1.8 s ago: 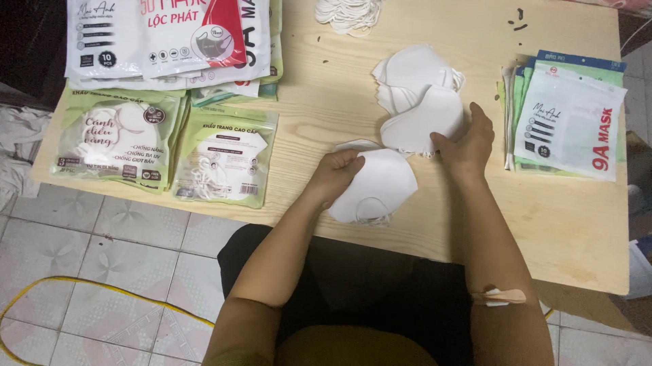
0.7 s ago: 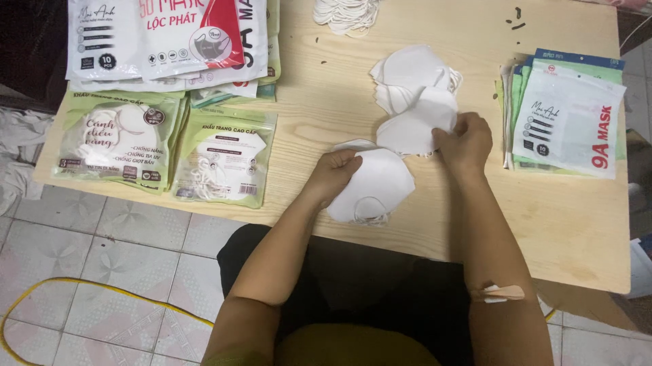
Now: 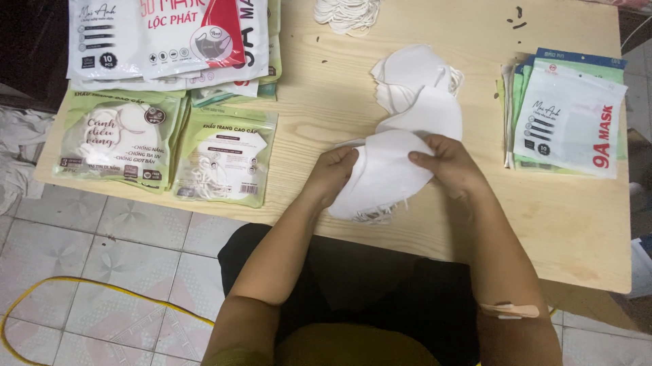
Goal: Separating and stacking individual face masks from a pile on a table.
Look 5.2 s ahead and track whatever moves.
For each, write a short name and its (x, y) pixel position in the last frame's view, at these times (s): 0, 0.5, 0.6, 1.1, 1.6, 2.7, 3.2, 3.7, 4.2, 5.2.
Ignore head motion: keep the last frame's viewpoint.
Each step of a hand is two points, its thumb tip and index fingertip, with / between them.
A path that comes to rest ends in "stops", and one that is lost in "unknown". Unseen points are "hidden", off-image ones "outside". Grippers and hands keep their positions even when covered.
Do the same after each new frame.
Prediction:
white face mask: (385, 171) (377, 181) (379, 183) (374, 184) (362, 185) hidden hidden hidden hidden hidden
white face mask: (426, 116) (426, 116) (421, 123) (418, 126) (408, 165) (388, 178) (374, 186) (373, 189) stops
white face mask: hidden hidden hidden hidden hidden hidden hidden hidden (438, 116) (424, 128)
left hand: (357, 151)/(367, 155) (365, 153)/(371, 157) (366, 157)/(370, 159) (366, 156)/(368, 159) (363, 156)/(368, 156) (359, 152)/(366, 153) (363, 163)/(366, 152) (364, 166)/(368, 155) (363, 168)/(367, 158) (361, 170)/(361, 145)
right hand: (404, 151)/(408, 147) (429, 136)/(425, 136) (439, 132)/(458, 117) (449, 124)/(460, 121) (442, 142)/(449, 126) (411, 154)/(417, 144) (410, 124)/(420, 104) (437, 115)/(437, 85) (406, 154)/(416, 135) (459, 119)/(464, 117)

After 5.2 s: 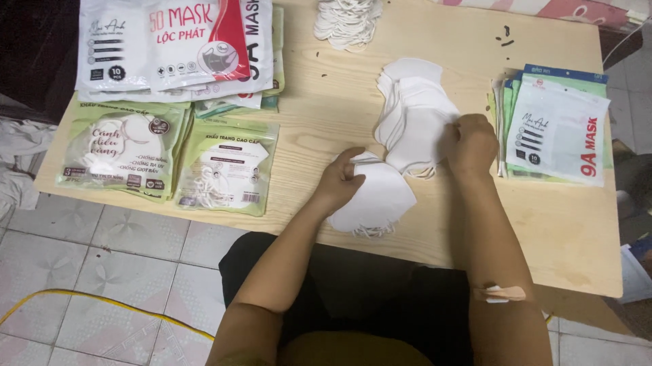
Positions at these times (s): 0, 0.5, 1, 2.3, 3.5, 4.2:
white face mask: (421, 137) (428, 143) (378, 190) hidden hidden hidden
white face mask: hidden hidden (428, 121) (382, 175) (376, 195) hidden
white face mask: hidden hidden hidden (430, 115) (429, 131) (382, 179)
left hand: (361, 177)/(361, 154) (363, 168)/(368, 163) (370, 163)/(371, 169) (352, 154)/(365, 155) (361, 165)/(369, 172) (355, 155)/(364, 156)
right hand: (454, 128)/(459, 127) (461, 127)/(464, 122) (399, 165)/(399, 158) (395, 165)/(404, 143) (451, 123)/(459, 120) (397, 158)/(401, 157)

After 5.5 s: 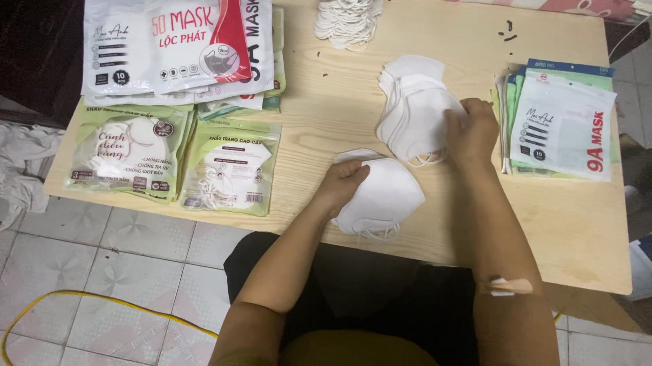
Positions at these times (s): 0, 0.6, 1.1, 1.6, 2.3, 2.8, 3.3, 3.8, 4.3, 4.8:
white face mask: (430, 123) (391, 183) (382, 190) (383, 193) (382, 194) hidden hidden hidden hidden hidden
white face mask: hidden (427, 117) (427, 117) (423, 121) (437, 125) (387, 187) (382, 194) (381, 195) hidden hidden
white face mask: hidden hidden hidden hidden hidden (424, 117) (424, 117) (419, 122) (395, 182) (382, 191)
right hand: (448, 113)/(459, 107) (414, 163)/(419, 161) (400, 165)/(406, 166) (422, 130)/(461, 96) (473, 114)/(486, 102) (414, 167)/(416, 159) (422, 133)/(427, 127) (438, 119)/(449, 108) (415, 152)/(422, 148) (396, 166)/(400, 163)

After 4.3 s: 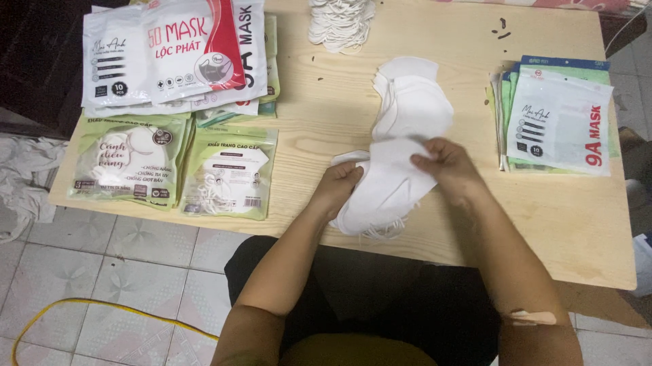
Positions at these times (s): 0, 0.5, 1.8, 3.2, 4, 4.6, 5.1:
white face mask: (390, 183) (378, 193) hidden hidden hidden hidden hidden
white face mask: (419, 112) (419, 112) (385, 187) (382, 192) (383, 191) (381, 186) hidden
white face mask: hidden hidden (418, 114) (418, 117) (419, 115) (413, 115) (404, 149)
left hand: (364, 166)/(370, 170) (366, 168)/(369, 172) (365, 156)/(373, 168) (369, 168)/(373, 167) (368, 167)/(372, 166) (363, 163)/(366, 159) (347, 150)/(360, 154)
right hand: (409, 152)/(417, 148) (392, 167)/(396, 164) (403, 167)/(410, 165) (446, 110)/(455, 108) (452, 117)/(461, 112) (445, 126)/(467, 104) (443, 131)/(446, 132)

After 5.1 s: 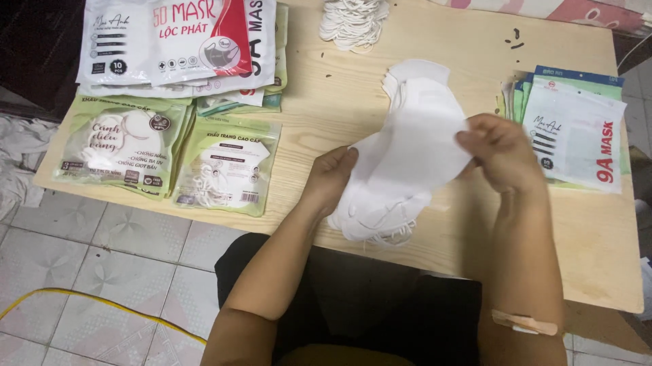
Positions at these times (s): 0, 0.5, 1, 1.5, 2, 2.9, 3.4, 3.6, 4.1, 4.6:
white face mask: (418, 150) (381, 179) (383, 190) (382, 186) hidden hidden hidden hidden hidden hidden
white face mask: hidden (430, 111) (431, 121) (455, 116) (395, 177) hidden hidden hidden hidden hidden
white face mask: hidden hidden hidden hidden (424, 107) (407, 172) (383, 187) (383, 186) (381, 187) hidden
white face mask: hidden hidden hidden hidden hidden (423, 109) (423, 109) (423, 109) (420, 109) (410, 155)
left hand: (355, 149)/(368, 155) (354, 150)/(364, 151) (364, 155)/(372, 161) (359, 157)/(369, 163) (350, 156)/(362, 159) (362, 154)/(370, 155) (365, 156)/(373, 158) (365, 154)/(373, 157) (370, 156)/(374, 162) (362, 155)/(370, 160)
right hand: (457, 135)/(461, 137) (426, 138)/(422, 136) (442, 133)/(472, 106) (495, 106)/(512, 96) (426, 154)/(430, 144) (433, 148)/(438, 143) (413, 152)/(413, 149) (445, 117)/(450, 114) (432, 108)/(462, 79) (433, 131)/(454, 137)

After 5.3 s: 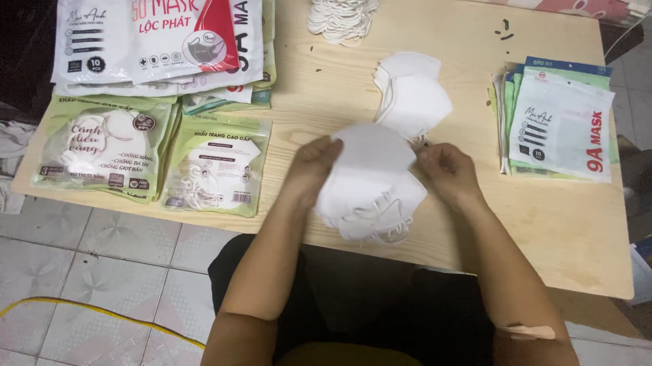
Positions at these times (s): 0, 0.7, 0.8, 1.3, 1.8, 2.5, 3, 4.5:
stack of white face masks: (382, 205) (401, 154) (403, 128) (395, 119) stops
white face mask: (367, 168) (328, 143) (338, 151) (372, 186) (362, 193) hidden hidden hidden
white face mask: hidden hidden hidden (411, 124) (417, 149) (380, 189) (374, 191) hidden
white face mask: hidden hidden hidden hidden hidden (416, 125) (412, 127) (385, 191)
left hand: (341, 142)/(348, 140) (288, 121)/(296, 118) (304, 131)/(310, 126) (368, 161)/(372, 162) (362, 157)/(362, 158) (370, 159)/(372, 161) (370, 161)/(370, 165) (365, 156)/(367, 158)
right hand: (423, 154)/(423, 154) (410, 156)/(432, 132) (419, 130)/(441, 115) (424, 127)/(438, 114) (442, 129)/(447, 120) (385, 167)/(387, 165) (421, 132)/(449, 108) (409, 168)/(412, 163)

